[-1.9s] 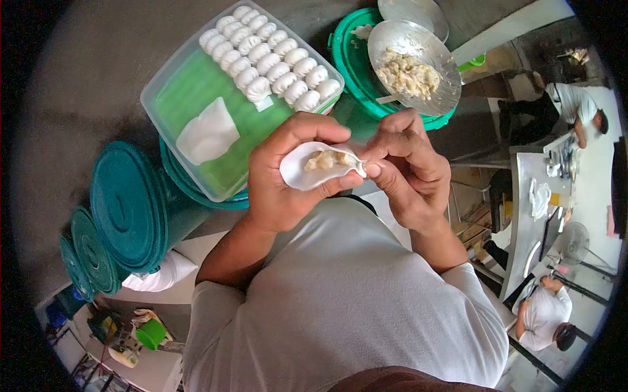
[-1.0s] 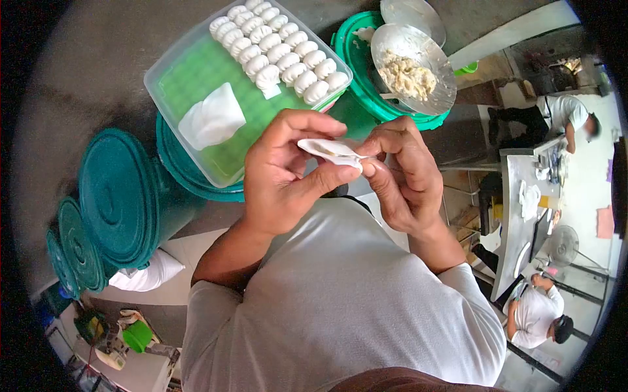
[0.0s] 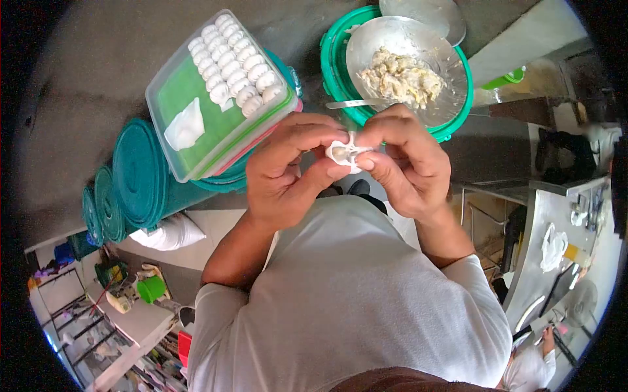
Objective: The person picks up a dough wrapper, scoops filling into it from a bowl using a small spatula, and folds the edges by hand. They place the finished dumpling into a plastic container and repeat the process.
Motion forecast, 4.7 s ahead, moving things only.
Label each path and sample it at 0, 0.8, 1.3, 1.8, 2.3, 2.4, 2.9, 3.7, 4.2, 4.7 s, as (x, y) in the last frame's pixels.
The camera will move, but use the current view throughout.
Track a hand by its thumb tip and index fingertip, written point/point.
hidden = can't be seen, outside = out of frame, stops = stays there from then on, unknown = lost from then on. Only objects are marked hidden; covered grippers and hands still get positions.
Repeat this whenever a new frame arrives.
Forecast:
white pleated dumpling: (345, 154) (253, 154) (227, 165) (233, 137) (239, 140) (214, 136) (182, 136) (222, 102) (221, 104) hidden
left hand: (345, 163)/(340, 136) (244, 149)/(239, 136) (215, 152)/(219, 138) (221, 139)/(233, 109) (240, 151)/(237, 120) (217, 144)/(211, 118) (184, 141)/(177, 128) (226, 105)/(209, 90) (177, 112)/(164, 96) (152, 129)/(150, 108)
right hand: (362, 157)/(363, 140) (258, 154)/(263, 136) (232, 156)/(230, 142) (236, 137)/(241, 124) (245, 123)/(258, 132) (237, 118)/(254, 117) (221, 98)/(193, 60) (232, 85)/(226, 39) (199, 55)/(205, 31) (185, 110)/(184, 104)

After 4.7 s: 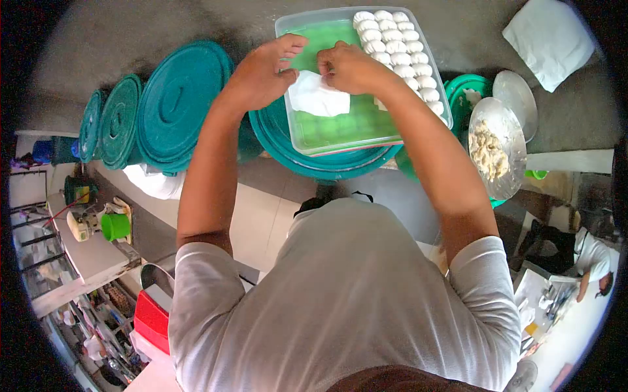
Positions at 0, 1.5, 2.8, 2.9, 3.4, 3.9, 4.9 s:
stack of white dough wrappers: (319, 95) (339, 82) (344, 80) (330, 76) (328, 76) (329, 76) hidden
left hand: (287, 68)/(300, 43) (333, 84)/(339, 70) (341, 94)/(337, 72) (325, 75)/(326, 68) (324, 71)/(333, 66) (324, 69)/(332, 65) (359, 67)/(374, 55)
right hand: (327, 73)/(328, 66) (350, 88)/(355, 79) (347, 56)/(348, 61) (354, 52)/(353, 60) (336, 72)/(343, 70) (331, 70)/(339, 68) (452, 69)/(381, 48)

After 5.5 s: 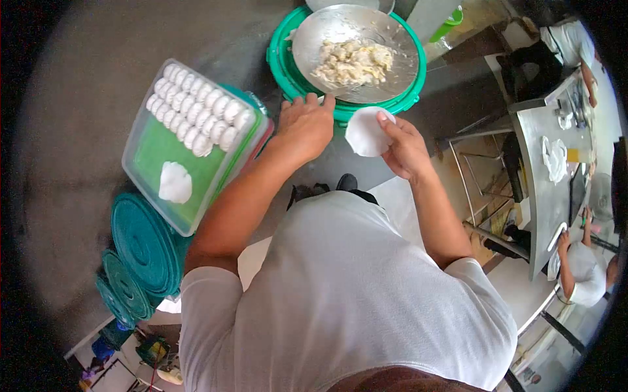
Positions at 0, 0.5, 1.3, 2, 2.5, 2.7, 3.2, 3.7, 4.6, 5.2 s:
white dough wrapper / dumpling: (369, 131) (401, 119) (404, 101) (414, 106) (415, 93) (416, 83) (410, 71) (407, 68) (400, 79) (402, 86)
small metal spatula: (332, 95) (348, 89) (372, 95) (394, 94) (397, 94) (397, 94) (390, 88) (339, 87) (387, 85) (315, 96)
left hand: (320, 114)/(323, 99) (322, 99)/(333, 88) (339, 95)/(346, 92) (367, 101)/(376, 92) (364, 101)/(377, 92) (361, 108)/(374, 96) (363, 113)/(372, 99) (330, 105)/(335, 91) (355, 101)/(366, 86) (333, 91)/(330, 79)
right hand: (379, 112)/(364, 117) (417, 100)/(401, 105) (418, 90)/(406, 87) (433, 86)/(413, 90) (436, 78)/(415, 77) (439, 72)/(418, 67) (435, 63)/(413, 54) (431, 61)/(411, 51) (424, 64)/(401, 60) (419, 71)/(403, 69)

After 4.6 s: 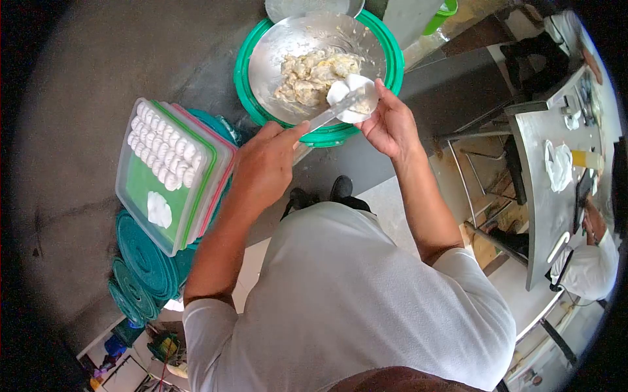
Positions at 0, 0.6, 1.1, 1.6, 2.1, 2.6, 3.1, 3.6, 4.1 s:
white dough wrapper / dumpling: (353, 99) (351, 110) (316, 121) (279, 177) (247, 223) (190, 265) (172, 275) (163, 272) (165, 268)
small metal spatula: (334, 111) (263, 128) stops
left hand: (289, 140)/(302, 120) (281, 121)/(279, 107) (298, 143)/(303, 112) (311, 185)/(283, 142) (277, 227)/(253, 196) (206, 282)/(192, 244) (191, 279)/(167, 264) (175, 280)/(159, 267) (171, 278)/(157, 259)
right hand: (381, 78)/(356, 75) (370, 90)/(353, 88) (343, 144)/(340, 106) (315, 189)/(315, 123) (282, 219)/(277, 204) (216, 269)/(205, 264) (182, 280)/(170, 272) (175, 278)/(163, 274) (176, 274)/(167, 270)

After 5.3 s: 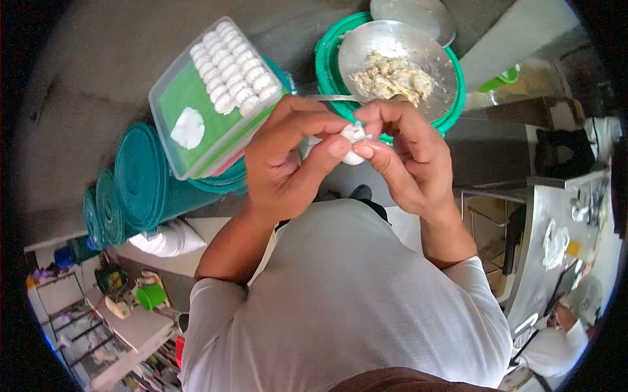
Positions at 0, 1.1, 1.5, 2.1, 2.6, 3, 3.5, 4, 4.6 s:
white dough wrapper / dumpling: (354, 143) (235, 117) (236, 124) (180, 131) (201, 126) (227, 112) (230, 108) (230, 111) (229, 114)
stack of white dough wrappers: (187, 128) (187, 128) (187, 128) (187, 128) (187, 128) (187, 128) (187, 128) (194, 128) (172, 124)
left hand: (346, 142)/(342, 124) (217, 123)/(227, 98) (229, 134)/(227, 107) (178, 135)/(171, 121) (197, 131)/(190, 117) (225, 115)/(218, 97) (231, 114)/(211, 100) (156, 125)/(150, 124) (149, 122)/(156, 115)
right hand: (360, 145)/(366, 129) (241, 100)/(248, 104) (235, 111)/(250, 126) (221, 104)/(195, 60) (218, 91)/(205, 48) (223, 71)/(227, 45) (214, 76)/(224, 55) (190, 107)/(188, 99) (159, 101)/(160, 101)

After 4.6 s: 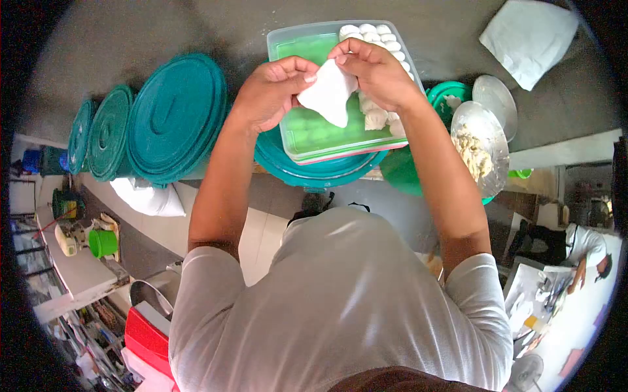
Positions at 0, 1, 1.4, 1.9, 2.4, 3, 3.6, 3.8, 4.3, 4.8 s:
white dough wrapper: hidden hidden hidden (311, 90) (292, 71) (482, 203) (484, 220) (481, 217) (481, 210) (485, 207)
stack of white dough wrappers: (329, 92) (343, 98) (338, 100) (344, 94) (330, 109) stops
small metal spatula: (451, 152) (451, 152) (451, 152) (451, 152) (451, 152) (461, 166) (469, 178) (470, 157) (473, 172) (485, 200)
left hand: (313, 71)/(321, 70) (339, 99)/(341, 86) (334, 101)/(338, 89) (293, 87)/(305, 72) (276, 66)/(286, 47) (465, 160)/(475, 151) (459, 164)/(464, 164) (466, 154)/(466, 152) (465, 165)/(469, 165) (471, 193)/(477, 194)
right hand: (335, 58)/(330, 58) (340, 103)/(356, 97) (346, 101)/(350, 99) (353, 87)/(354, 82) (335, 69)/(329, 72) (495, 203)/(485, 195) (498, 218)/(487, 211) (493, 216)/(482, 209) (495, 208)/(484, 200) (497, 205)/(490, 198)

